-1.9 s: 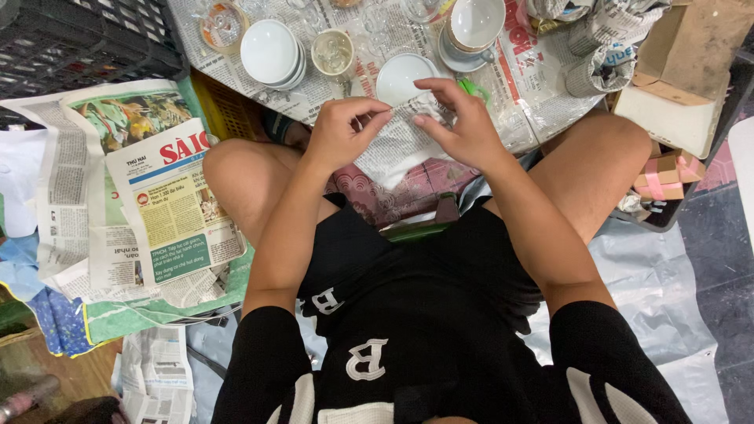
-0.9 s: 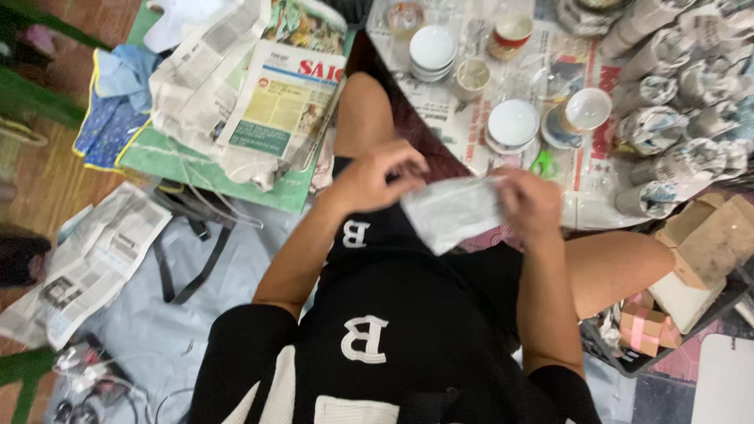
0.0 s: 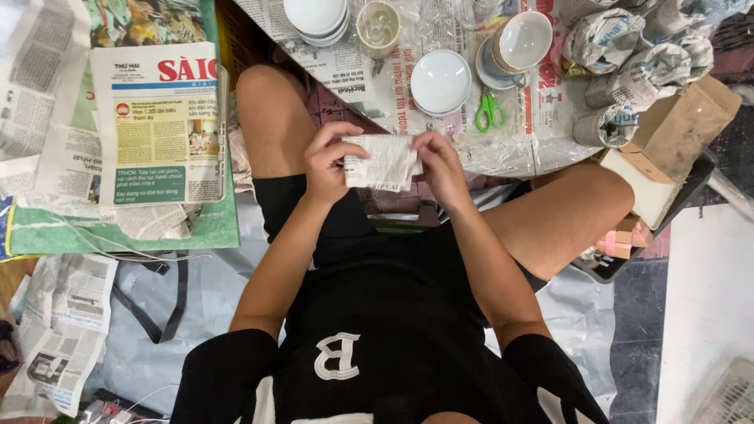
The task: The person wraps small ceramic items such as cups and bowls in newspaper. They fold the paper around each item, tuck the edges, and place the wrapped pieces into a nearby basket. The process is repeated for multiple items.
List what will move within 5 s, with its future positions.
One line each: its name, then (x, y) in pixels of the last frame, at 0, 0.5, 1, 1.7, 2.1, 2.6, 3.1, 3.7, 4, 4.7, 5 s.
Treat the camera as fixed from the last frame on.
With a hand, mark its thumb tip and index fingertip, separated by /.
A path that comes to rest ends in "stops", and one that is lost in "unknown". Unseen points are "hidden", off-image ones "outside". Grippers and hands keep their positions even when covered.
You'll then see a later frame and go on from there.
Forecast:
newspaper piece with black text: (382, 161) (391, 154) (391, 150) (397, 170) (411, 165) (405, 171) (395, 136) (389, 146) (391, 136) (394, 144) (394, 146)
left hand: (371, 158)/(366, 154) (355, 167)/(357, 149) (365, 136)/(364, 134) (389, 157)/(385, 154) (388, 159)/(373, 162) (402, 163)/(394, 161) (387, 139)/(379, 146) (368, 142)/(377, 148) (375, 135)/(377, 120) (382, 136)/(385, 131) (389, 145)/(389, 138)
right hand: (418, 149)/(417, 151) (406, 154)/(411, 132) (418, 134)/(420, 132) (411, 143)/(413, 138) (431, 134)/(435, 129) (404, 162)/(413, 145) (405, 145)/(411, 149) (417, 142)/(405, 144) (403, 137)/(404, 131) (403, 136)/(402, 138) (408, 139)/(404, 136)

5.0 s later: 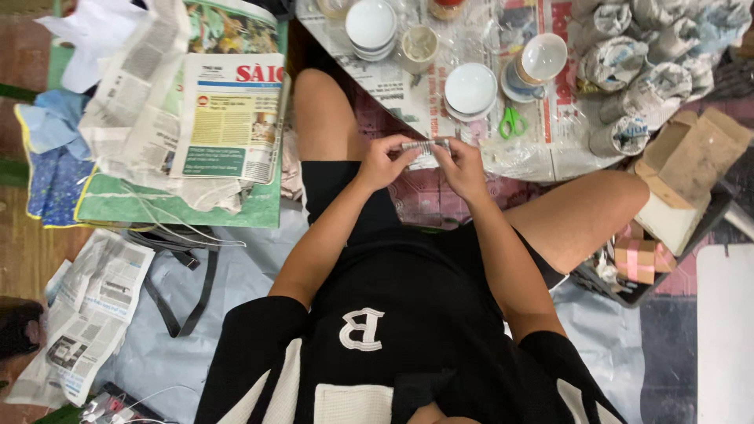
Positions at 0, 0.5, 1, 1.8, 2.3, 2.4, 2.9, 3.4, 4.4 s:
newspaper piece with black text: (422, 153) outside outside hidden hidden hidden hidden hidden hidden
newspaper sheet with blue lettering: (620, 137) (620, 137) (620, 137) (620, 137) (630, 149) (626, 147) (521, 110) (441, 153) (442, 153)
left hand: (418, 151)/(418, 146) outside outside (460, 53)/(475, 14) (481, 132)/(497, 109) (479, 135)/(495, 114) (477, 126)/(486, 100) (435, 138)/(442, 136) (431, 130)/(442, 132)
right hand: (435, 148)/(431, 146) (403, 151)/(390, 136) (372, 159)/(361, 146) (573, 137)/(575, 127) (610, 161)/(622, 156) (613, 158)/(619, 156) (533, 135)/(545, 131) (432, 173)/(446, 146) (430, 181)/(455, 162)

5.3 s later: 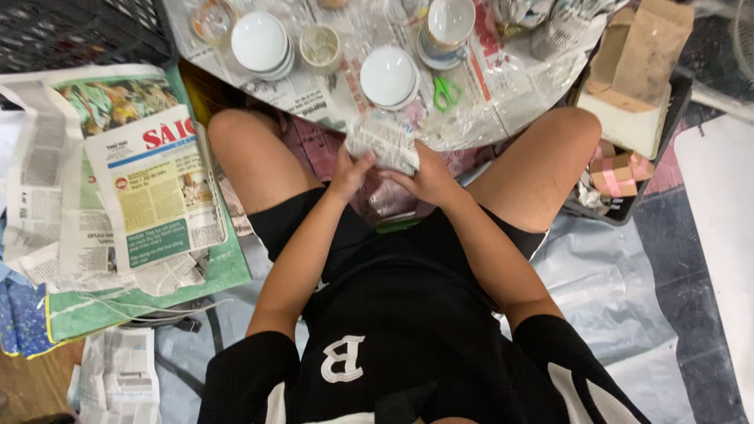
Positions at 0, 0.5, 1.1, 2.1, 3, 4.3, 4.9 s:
newspaper sheet with blue lettering: (384, 143) (369, 135) (397, 143) (371, 157) (378, 108) (358, 153) (391, 156)
left hand: (369, 154)/(371, 131) (350, 132)/(379, 122) (376, 144)/(394, 135) (381, 144)/(374, 129) (346, 120)/(333, 96) (322, 120)/(329, 112) (360, 140)/(357, 124)
right hand: (383, 182)/(389, 144) (386, 187)/(373, 172) (427, 133)/(427, 123) (513, 63)/(520, 51) (423, 135)/(426, 123) (422, 160)/(424, 125) (422, 131)/(436, 118)

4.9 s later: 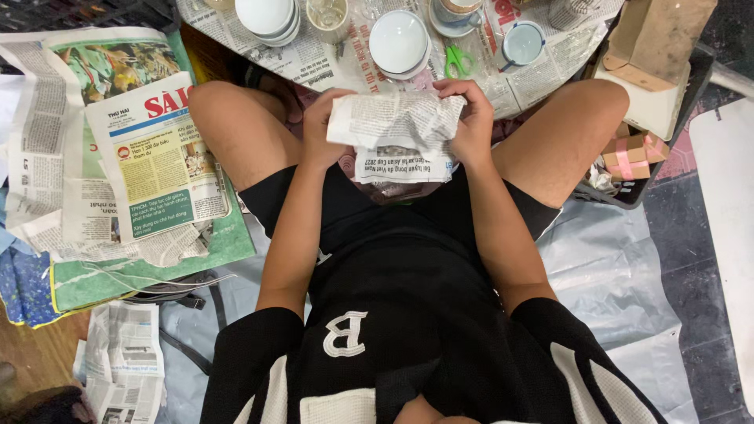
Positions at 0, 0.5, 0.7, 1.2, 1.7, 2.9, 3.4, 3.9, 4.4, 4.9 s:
newspaper sheet with blue lettering: (396, 135) (395, 133) (392, 129) (395, 152) (391, 161) (391, 156) (397, 122) (396, 142) (393, 130) (392, 143)
left hand: (364, 119)/(361, 102) (351, 112)/(355, 113) (343, 113)/(354, 113) (350, 124)/(359, 111) (386, 135)/(384, 126) (379, 138)/(363, 138) (366, 115)/(355, 108) (356, 130)/(367, 121) (350, 124)/(363, 128) (378, 135)/(378, 126)
right hand: (429, 110)/(444, 96) (442, 102)/(438, 105) (471, 92)/(455, 72) (432, 111)/(450, 69) (414, 114)/(414, 109) (428, 122)/(437, 119) (416, 131)/(425, 104) (422, 124)/(426, 112) (422, 117)/(415, 109) (405, 130)/(408, 122)

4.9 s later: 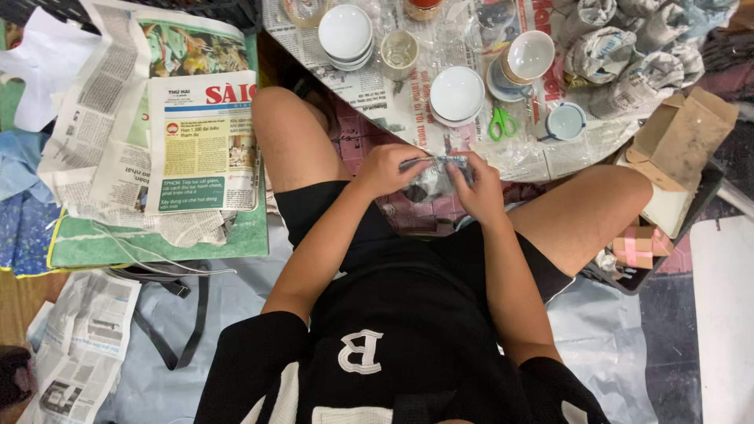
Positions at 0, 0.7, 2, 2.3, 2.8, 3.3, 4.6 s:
newspaper sheet with blue lettering: (436, 175) (432, 191) (429, 165) (436, 165) (447, 166) (448, 169) (435, 159)
left hand: (426, 165)/(427, 157) (425, 185)/(421, 175) (425, 151)/(428, 142) (427, 155)/(428, 145) (430, 167)/(434, 155) (432, 165)/(441, 149) (421, 150)/(431, 141)
right hand: (451, 167)/(454, 160) (448, 166)/(457, 157) (448, 162)/(451, 154) (456, 152)/(459, 159) (465, 151)/(469, 145) (469, 152)/(472, 148) (446, 161)/(441, 154)

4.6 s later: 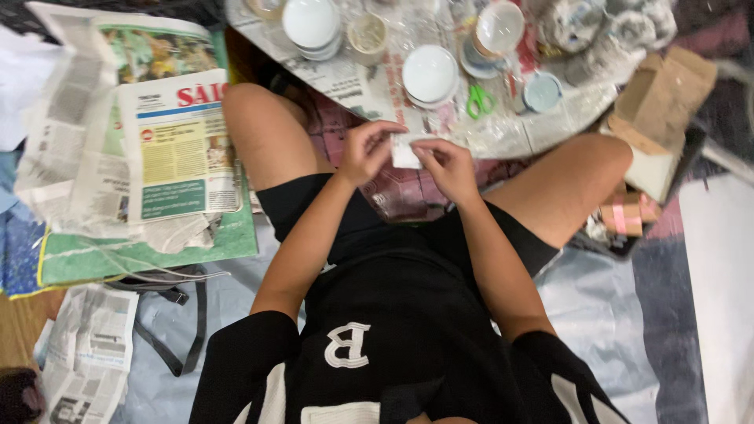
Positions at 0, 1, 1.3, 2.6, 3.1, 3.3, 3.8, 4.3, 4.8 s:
round newspaper-wrapped ceramic piece: (571, 26) (571, 26) (571, 26) (594, 15) (592, 10) outside (427, 84) (389, 139) (374, 118)
right hand: (418, 152)/(413, 145) (292, 159)/(277, 138) (295, 159)/(284, 133) (566, 48)/(584, 29) (563, 40)/(577, 28) (561, 30)/(577, 19) (421, 135)/(431, 116) (380, 176)/(389, 154) (384, 162)/(401, 152)

